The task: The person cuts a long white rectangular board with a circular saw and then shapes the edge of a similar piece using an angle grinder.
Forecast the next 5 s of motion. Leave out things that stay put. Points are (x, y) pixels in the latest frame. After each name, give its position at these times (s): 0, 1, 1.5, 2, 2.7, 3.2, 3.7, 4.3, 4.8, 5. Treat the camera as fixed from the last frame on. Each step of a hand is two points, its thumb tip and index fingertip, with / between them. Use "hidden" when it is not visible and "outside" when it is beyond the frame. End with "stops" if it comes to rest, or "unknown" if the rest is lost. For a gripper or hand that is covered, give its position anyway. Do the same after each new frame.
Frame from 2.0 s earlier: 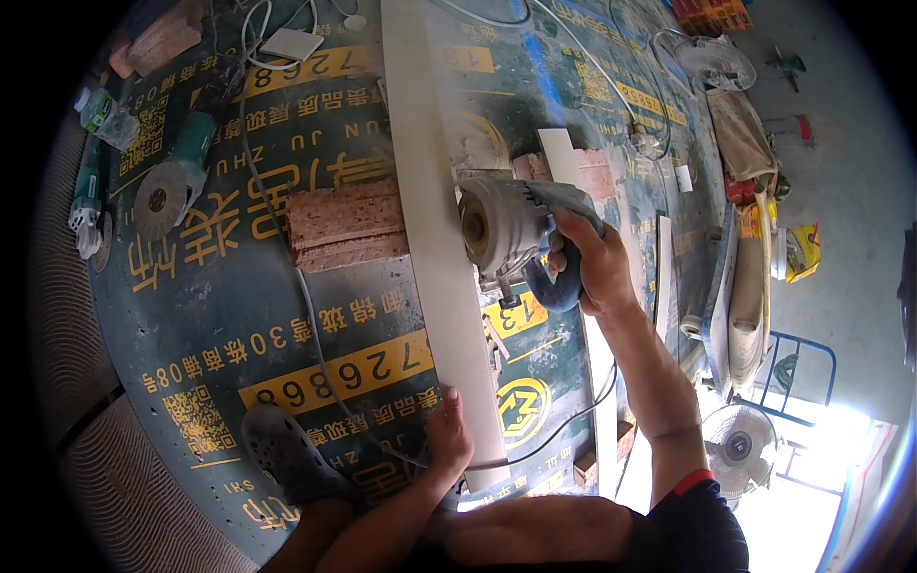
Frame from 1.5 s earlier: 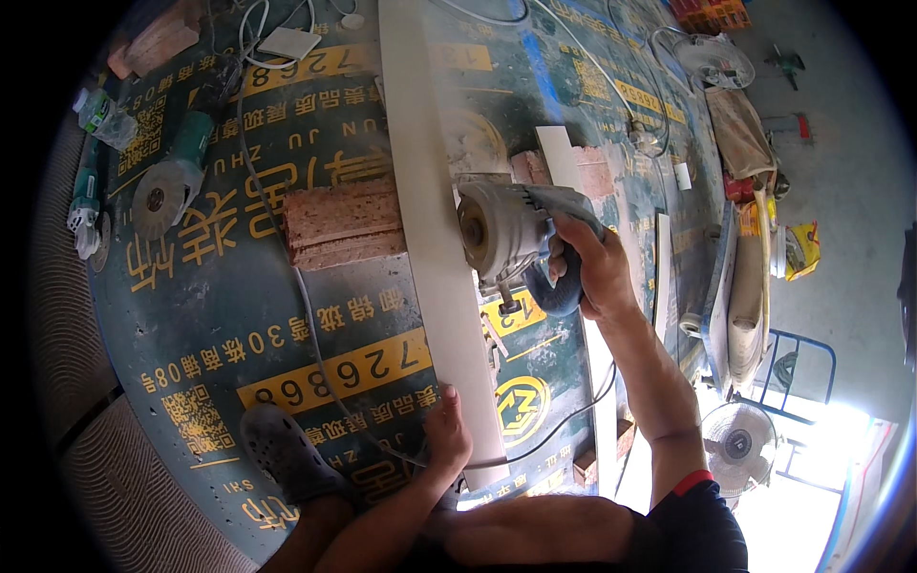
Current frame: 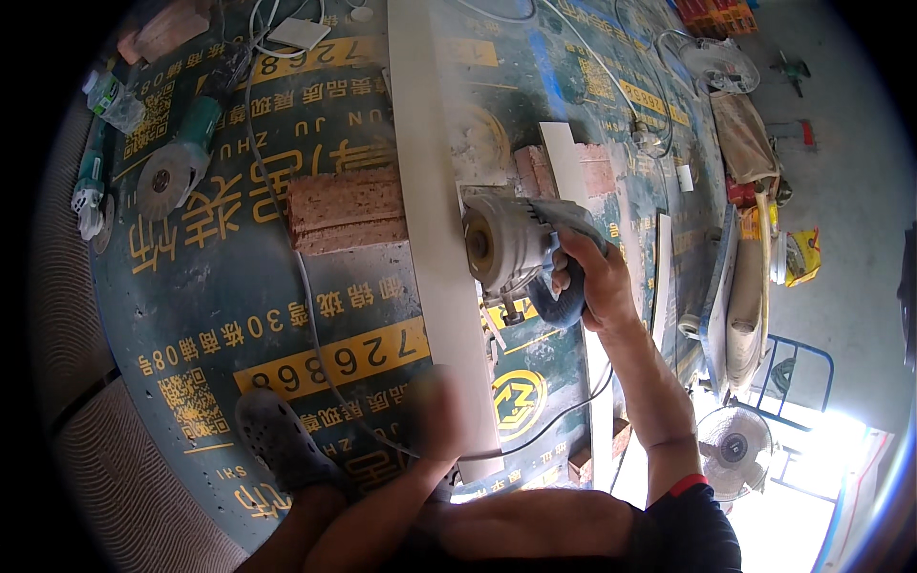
grey circular saw with blue handle: (527, 248) (533, 265) (533, 269) (532, 275) (533, 282) (534, 285) (574, 300) (582, 306) (561, 258) (549, 239)
long white rectangular board: (430, 193) (433, 190) (432, 191) (428, 189) (428, 190) (428, 191) (422, 198) (405, 158) (400, 176) (406, 173)
left hand: (476, 399)/(459, 380) (463, 386)/(463, 397) (466, 384)/(463, 394) (471, 395)/(454, 376) (464, 387)/(457, 377) (445, 376)/(456, 399) (435, 377)/(456, 397) (421, 317)/(429, 329) (430, 375)/(438, 379) (431, 373)/(444, 378)
right hand: (566, 233)/(557, 247) (574, 249)/(563, 261) (572, 253)/(561, 263) (573, 259)/(566, 273) (576, 265)/(567, 281) (575, 270)/(567, 283) (633, 291)/(614, 291) (628, 308)/(611, 317) (596, 254)/(581, 257) (581, 234)/(566, 242)

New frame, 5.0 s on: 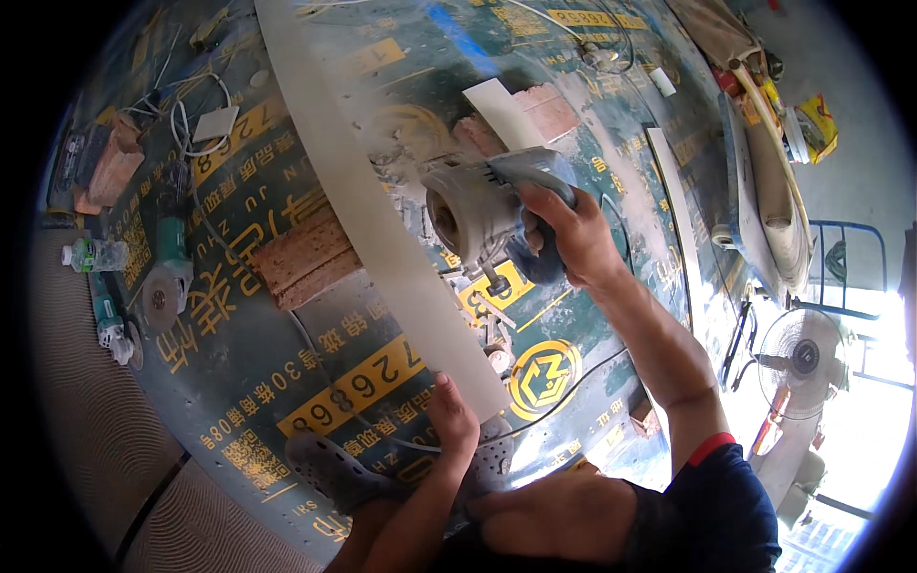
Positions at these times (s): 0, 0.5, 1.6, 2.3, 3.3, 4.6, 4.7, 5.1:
grey circular saw with blue handle: (496, 209) (451, 191) (443, 196) (446, 196) (454, 203) (461, 215) stops
right hand: (526, 191)/(519, 204) (474, 167)/(474, 164) (470, 169)/(469, 177) (474, 168)/(473, 183) (482, 174)/(484, 189) (490, 185)/(492, 195) stops

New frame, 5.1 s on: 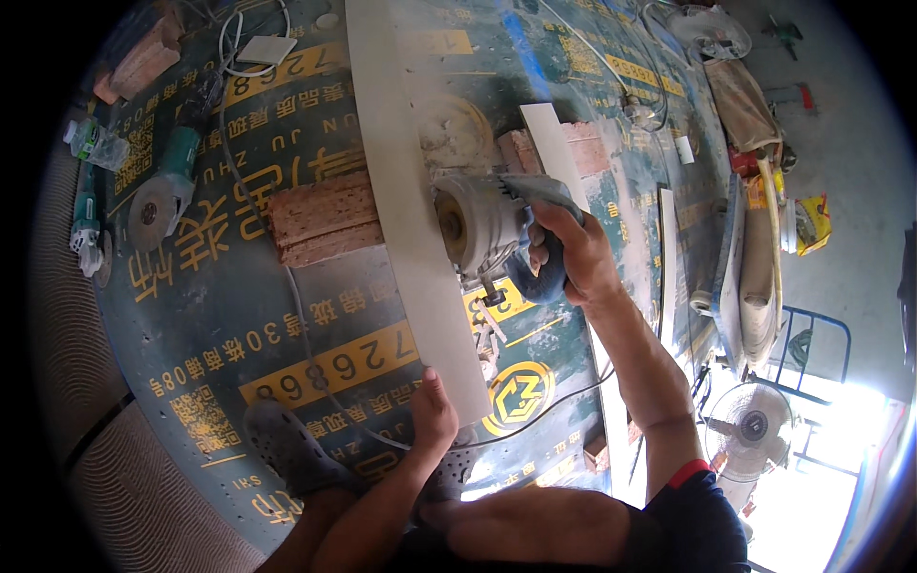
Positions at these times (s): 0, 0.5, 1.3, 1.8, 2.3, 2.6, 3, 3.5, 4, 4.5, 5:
grey circular saw with blue handle: (502, 226) (502, 231) (503, 239) (504, 243) (508, 250) (506, 252) (510, 259) (515, 265) (516, 272) (519, 280) (521, 285)
right hand: (540, 207)/(533, 218) (541, 211)/(532, 223) (544, 218)/(537, 235) (545, 226)/(539, 242) (550, 232)/(544, 247) (550, 235)/(544, 250) (555, 242)/(548, 258) (557, 250)/(550, 260) (560, 256)/(554, 270) (563, 264)/(558, 279) (565, 272)/(559, 287)

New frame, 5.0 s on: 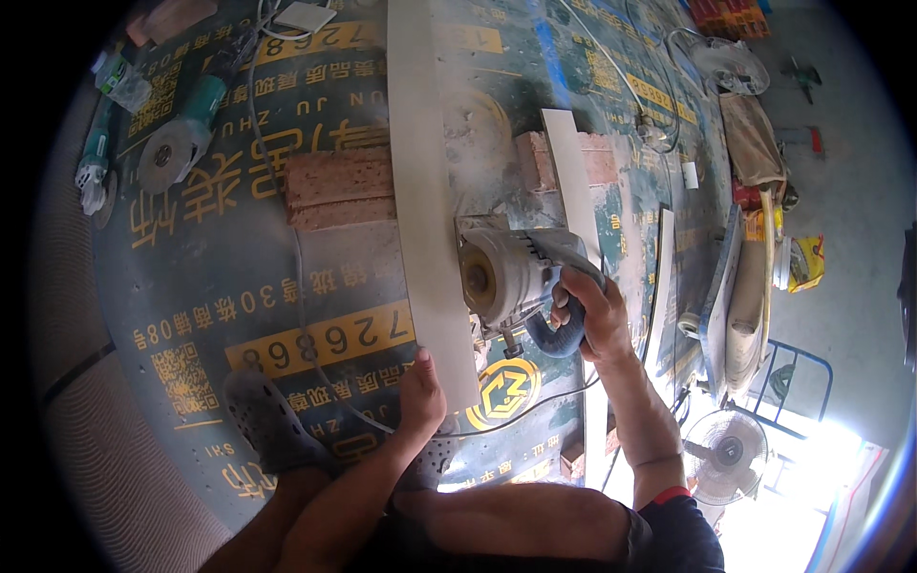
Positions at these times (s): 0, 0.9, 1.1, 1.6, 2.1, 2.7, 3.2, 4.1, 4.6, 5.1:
grey circular saw with blue handle: (524, 278) (524, 289) (524, 290) (524, 297) (526, 304) (527, 310) (526, 308) (525, 309) (525, 314) (525, 318)
left hand: (423, 352)/(442, 372) (425, 352)/(443, 371) (424, 351)/(444, 370) (424, 353)/(447, 370) (427, 352)/(450, 358) (425, 351)/(445, 372) (428, 352)/(456, 357) (430, 351)/(456, 356) (428, 350)/(451, 371) (432, 352)/(456, 359)
right hand: (569, 271)/(560, 285) (571, 286)/(559, 295) (569, 288)/(555, 293) (570, 296)/(561, 312) (570, 303)/(556, 307) (572, 312)/(557, 312) (570, 309)/(552, 302) (572, 311)/(560, 321) (571, 315)/(560, 327) (574, 322)/(559, 333)

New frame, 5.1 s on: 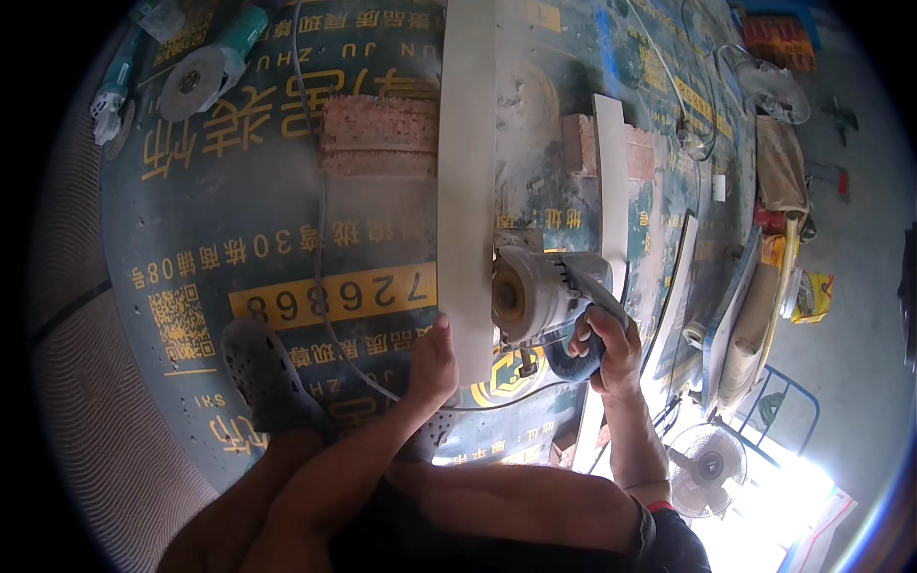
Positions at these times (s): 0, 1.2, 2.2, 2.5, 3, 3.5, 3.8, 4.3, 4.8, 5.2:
grey circular saw with blue handle: (550, 299) (551, 315) (549, 326) (550, 329) (550, 333) (549, 337) (548, 339) (548, 345) (548, 351) (548, 356)
right hand: (599, 312)/(582, 320) (597, 328)/(578, 313) (599, 337)/(580, 311) (600, 339)/(581, 328) (600, 345)/(582, 339) (599, 350)/(580, 336) (599, 350)/(585, 360) (598, 359)/(580, 335) (598, 365)/(581, 336) (599, 370)/(583, 340)

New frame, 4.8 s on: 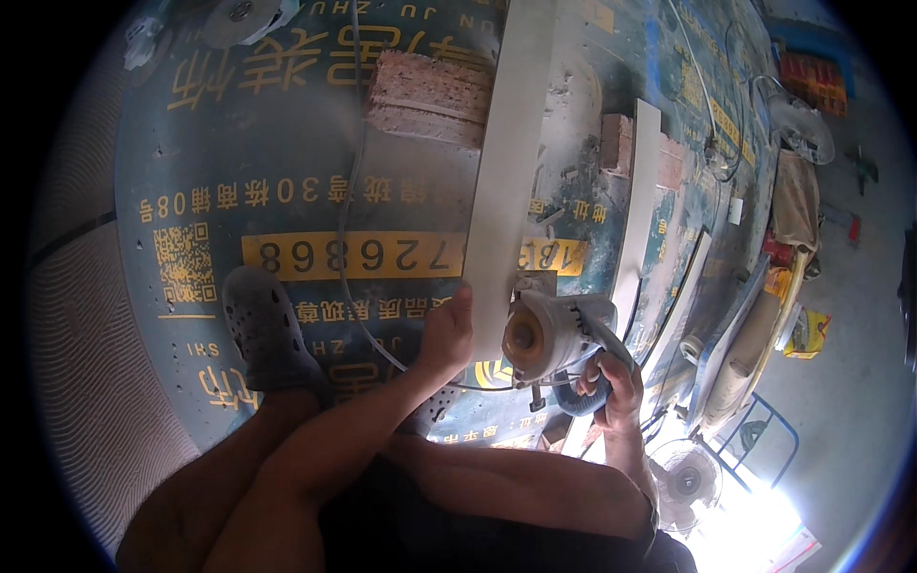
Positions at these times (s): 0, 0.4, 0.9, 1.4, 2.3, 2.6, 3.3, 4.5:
grey circular saw with blue handle: (559, 340) (558, 344) (558, 347) (558, 349) (557, 354) (556, 355) (570, 376) (502, 468)
long white rectangular board: (517, 105) (519, 103) (518, 103) (518, 103) (517, 106) (518, 106) (496, 112) (522, 67)
left hand: (468, 288)/(486, 315) (467, 289)/(485, 314) (470, 288)/(489, 314) (470, 289)/(489, 314) (467, 291)/(487, 313) (470, 293)/(488, 311) (450, 299)/(457, 304) (507, 259)/(516, 249)
right hand: (608, 360)/(593, 329) (608, 365)/(594, 334) (605, 366)/(590, 334) (605, 368)/(587, 340) (603, 373)/(584, 357) (603, 374)/(584, 367) (618, 401)/(604, 393) (535, 484)/(523, 481)

